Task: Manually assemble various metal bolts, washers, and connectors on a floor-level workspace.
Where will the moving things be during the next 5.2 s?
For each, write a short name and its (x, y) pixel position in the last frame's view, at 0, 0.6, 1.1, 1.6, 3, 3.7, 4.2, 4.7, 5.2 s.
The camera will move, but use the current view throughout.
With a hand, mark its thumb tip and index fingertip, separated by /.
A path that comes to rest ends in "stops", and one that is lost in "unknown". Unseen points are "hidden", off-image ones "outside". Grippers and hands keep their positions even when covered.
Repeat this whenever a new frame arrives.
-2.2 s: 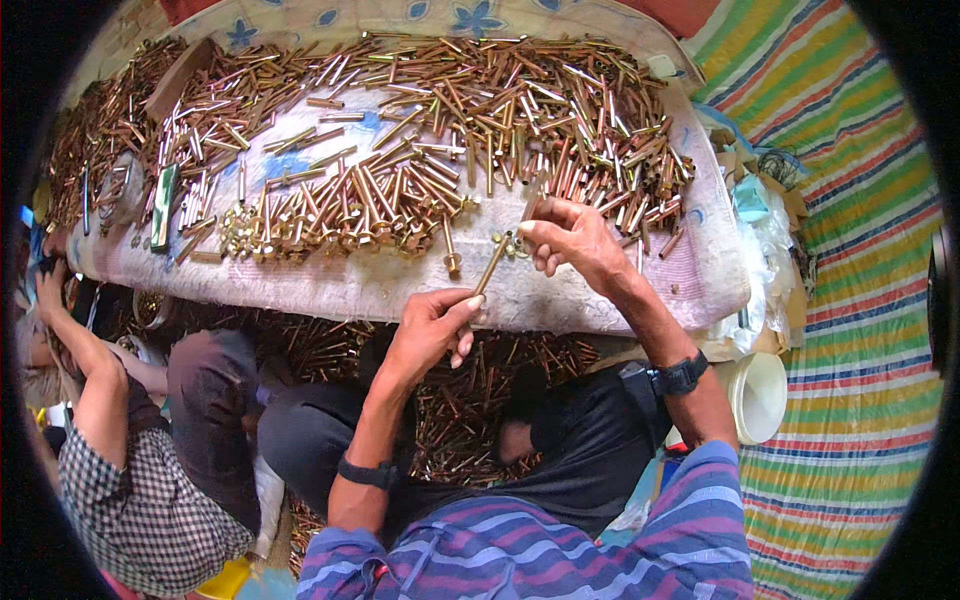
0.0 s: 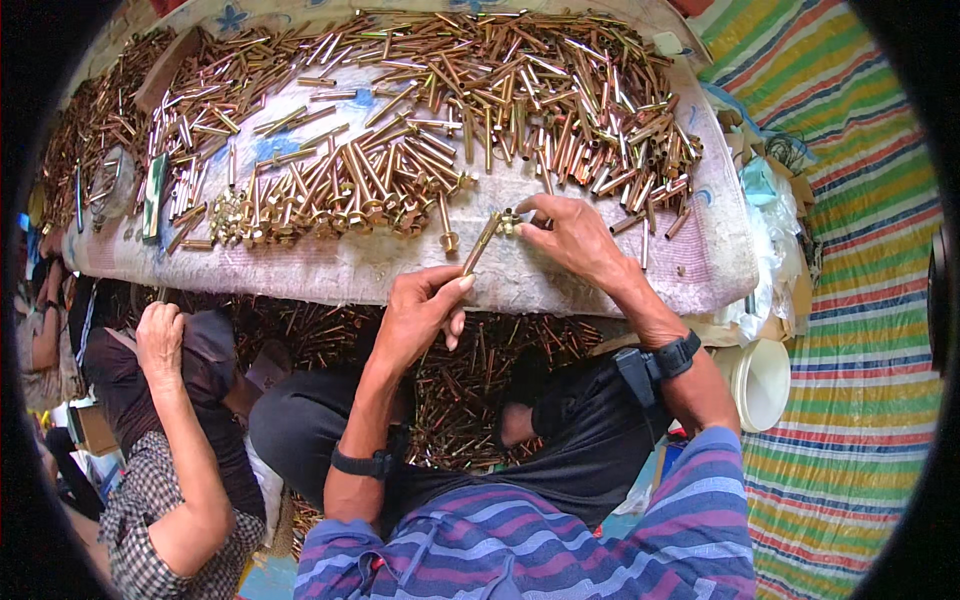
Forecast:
long brass bolt with sleeve: (478, 247) (480, 247) (483, 248) (486, 257) (473, 275) (469, 297) (480, 316) (492, 312) (490, 325)
small brass cone nut: hidden (519, 220) (522, 218) (512, 230) (504, 254) (500, 282) (509, 299) (515, 304) (520, 310)
left hand: (469, 280)/(477, 279) (469, 282)/(475, 283) (469, 284)/(475, 281) (467, 288)/(473, 288) (452, 303)/(458, 304) (443, 322)/(446, 320) (459, 340)/(455, 341) (464, 335)/(467, 335) (470, 348)/(469, 337)
right hand: (529, 226)/(529, 215) (526, 228)/(529, 213) (530, 218)/(526, 208) (527, 233)/(512, 221) (514, 254)/(510, 252) (515, 277)/(523, 284) (522, 292)/(534, 301) (529, 300)/(537, 301) (531, 307)/(542, 321)

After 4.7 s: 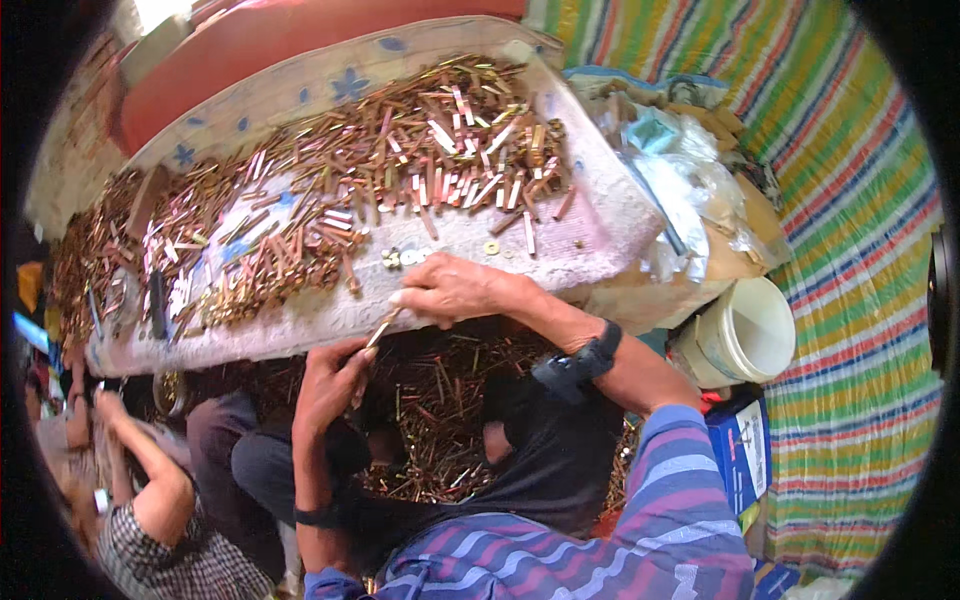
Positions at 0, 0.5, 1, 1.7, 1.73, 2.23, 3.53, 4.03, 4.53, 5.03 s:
long brass bolt with sleeve: (381, 328) (388, 341) (388, 336) (408, 334) (409, 335) (422, 336) hidden hidden hidden hidden
small brass cone nut: (399, 318) (405, 322) (405, 317) (429, 315) (429, 315) (440, 317) hidden hidden hidden hidden
metal hand rake: (666, 228) (666, 228) (666, 228) hidden hidden hidden (673, 202) (689, 153) (495, 95) (460, 85)
left hand: (367, 353)/(375, 354) (377, 364)/(381, 357) (381, 358)/(384, 352) (394, 354)/(396, 345) (396, 356)/(398, 346) (410, 357)/(412, 348) (408, 373)/(402, 375) (440, 373)/(438, 369) (435, 373)/(427, 370) (425, 380)/(412, 383)
right hand: (395, 308)/(418, 310) (408, 316)/(433, 328) (406, 312)/(436, 330) (429, 233)/(445, 229) (431, 230)/(446, 222) (430, 222)/(448, 230) (665, 207)/(667, 199) (699, 189)/(702, 194) (523, 109)/(523, 131) (469, 82)/(470, 104)

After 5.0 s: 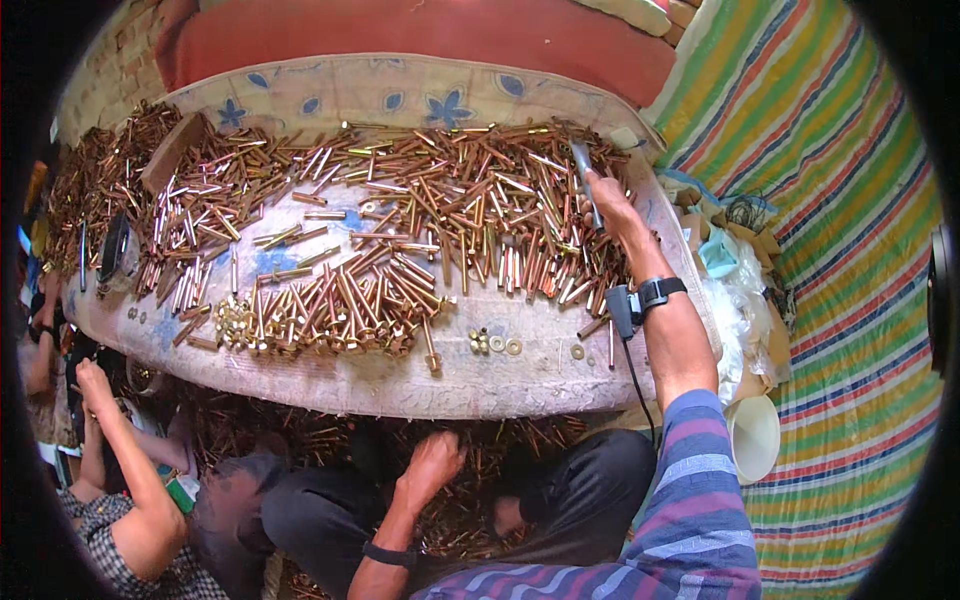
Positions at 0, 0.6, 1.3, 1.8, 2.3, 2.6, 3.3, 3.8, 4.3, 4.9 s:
metal hand rake: (583, 168) (581, 224) (616, 203) (614, 173) (587, 202) (574, 226) (611, 217) (557, 164) (561, 195) (561, 235)
right hand: (587, 164)/(579, 186) (589, 237)/(575, 267) (623, 227)/(617, 245) (614, 180)/(608, 202) (594, 213)/(590, 240) (581, 253)/(571, 281) (609, 245)/(606, 260) (559, 174)/(562, 197) (570, 214)/(566, 233) (572, 266)/(569, 281)

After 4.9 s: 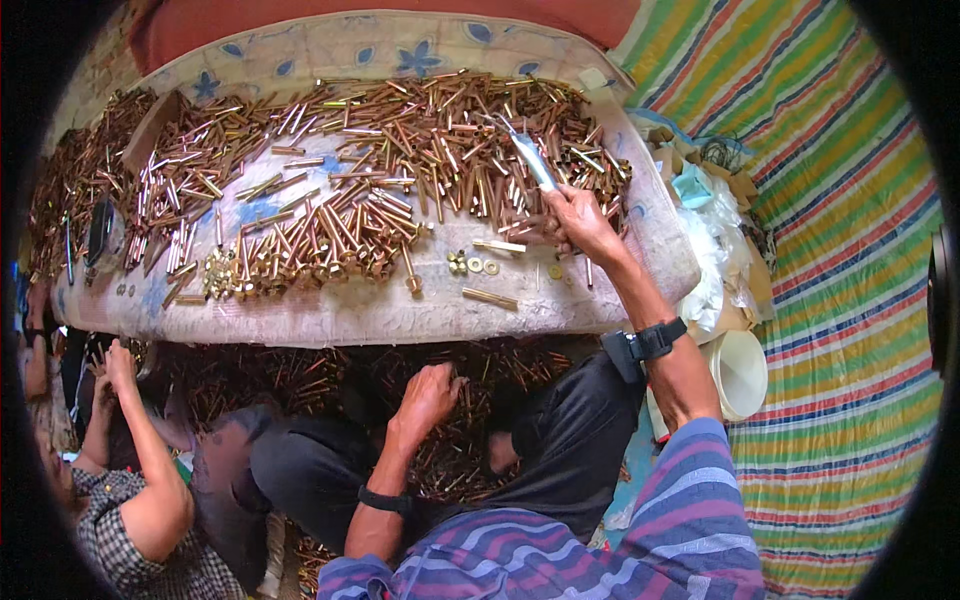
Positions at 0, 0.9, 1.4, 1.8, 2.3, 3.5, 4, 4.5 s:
metal hand rake: (534, 162) (546, 191) (605, 150) (599, 169) (609, 202) (661, 216) (694, 220) (716, 231)
left hand: (462, 379)/(448, 376) (482, 310)/(478, 265) (491, 282)/(501, 253) (493, 272)/(494, 264) (498, 267)/(494, 260) (487, 235)/(492, 211) (473, 217)/(472, 212) (447, 209)/(443, 197)
right hand: (546, 190)/(545, 206) (566, 223)/(559, 237) (615, 178)/(605, 187) (604, 187)/(601, 204) (616, 235)/(609, 241) (667, 263)/(661, 256) (693, 258)/(690, 254) (715, 267)/(710, 268)

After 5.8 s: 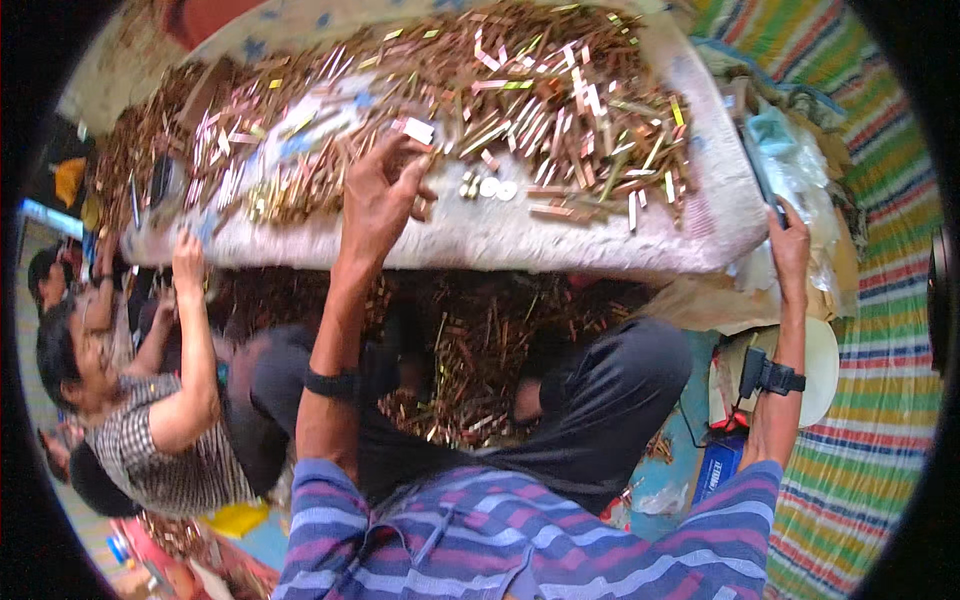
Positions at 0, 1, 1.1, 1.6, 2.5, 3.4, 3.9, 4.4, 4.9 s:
left hand: (423, 162)/(414, 139) (307, 313)/(303, 292) (307, 315)/(303, 293) (277, 333)/(266, 309) (267, 385)/(241, 351) (250, 391)/(235, 363) (268, 389)/(256, 362) (274, 353)/(266, 327) (287, 356)/(284, 332)
right hand: (770, 208)/(776, 196) (749, 197)/(751, 179) (743, 196)/(744, 179) (541, 286)/(546, 262) (483, 266)/(465, 259) (551, 303)/(556, 298) (539, 302)/(543, 301) (542, 311)/(545, 312) (548, 315)/(552, 317)

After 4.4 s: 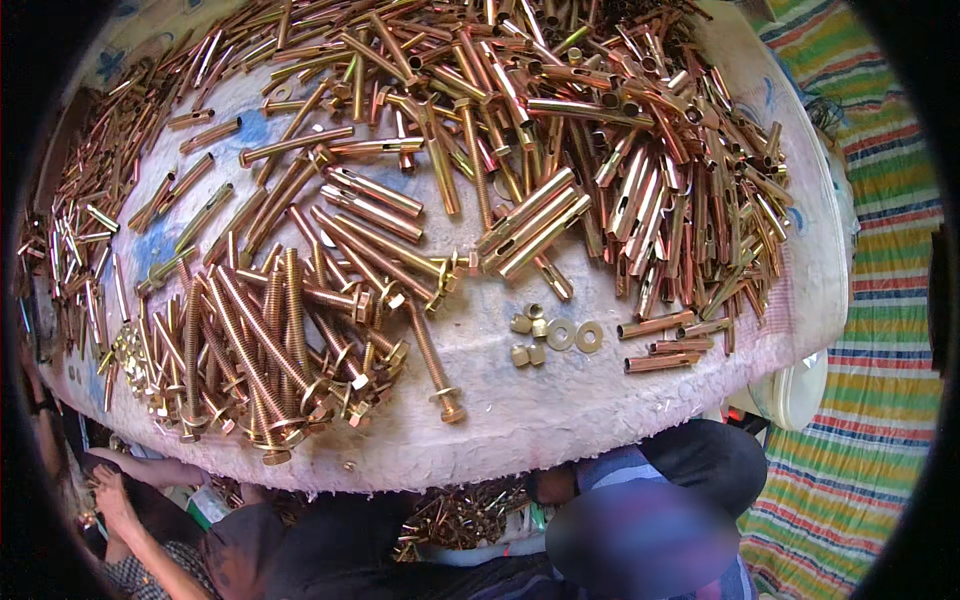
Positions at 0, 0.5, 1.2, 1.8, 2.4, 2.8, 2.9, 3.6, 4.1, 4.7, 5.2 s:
handful of brass nuts: hidden hidden hidden outside (603, 486) (575, 507) (578, 520) (625, 549) (657, 567) stops
long brass bolt with washer: (432, 361) (432, 361) (432, 361) (432, 361) (432, 361) (432, 361) (432, 361) (438, 368) (436, 349) (420, 413) (437, 439)
brass sleeve tube: (655, 324) (655, 324) (655, 324) (655, 324) (655, 324) (655, 324) (655, 324) (655, 324) (655, 324) (655, 324) (633, 307)
left hand: outside/(271, 599) outside/(292, 587) outside/(295, 589) outside/(338, 584) (527, 385)/(486, 390) (523, 360)/(486, 360) (523, 365)/(485, 366) (446, 411)/(443, 409) (424, 402)/(432, 388) (441, 418)/(474, 407) (476, 449)/(473, 446)
right hand: (544, 366)/(543, 360) (555, 372)/(554, 366) (494, 352)/(474, 356) (547, 463)/(539, 486) (513, 297)/(528, 274) (520, 310)/(542, 282) (527, 318)/(538, 276) (464, 353)/(491, 320) (442, 366)/(489, 337) (493, 469)/(490, 416) (665, 341)/(667, 334)

